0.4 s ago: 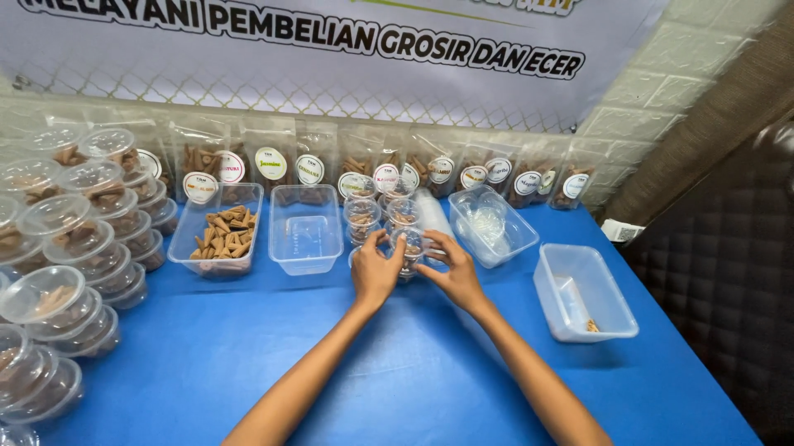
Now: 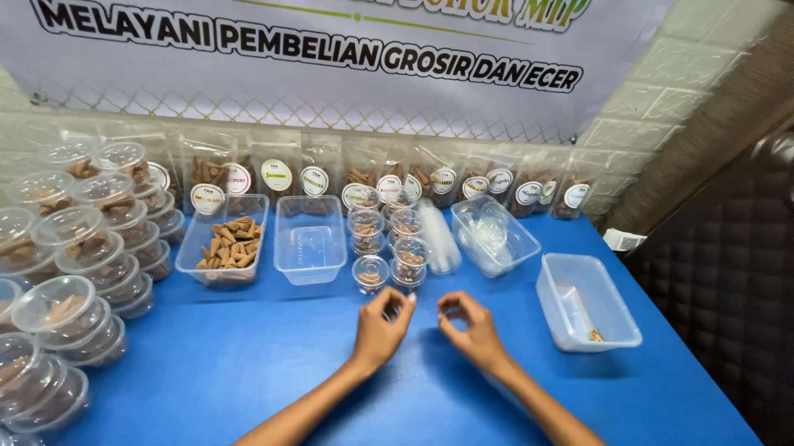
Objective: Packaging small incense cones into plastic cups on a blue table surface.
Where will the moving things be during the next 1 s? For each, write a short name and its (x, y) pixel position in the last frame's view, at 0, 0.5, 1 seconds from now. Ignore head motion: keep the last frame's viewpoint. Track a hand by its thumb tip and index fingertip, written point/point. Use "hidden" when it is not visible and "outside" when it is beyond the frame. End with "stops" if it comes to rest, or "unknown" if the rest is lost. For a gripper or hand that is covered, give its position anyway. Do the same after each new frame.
left hand: (415, 298)/(407, 307) (424, 348)/(415, 359) (421, 348)/(412, 357)
right hand: (439, 317)/(439, 304) (419, 359)/(422, 355) (457, 270)/(457, 258)

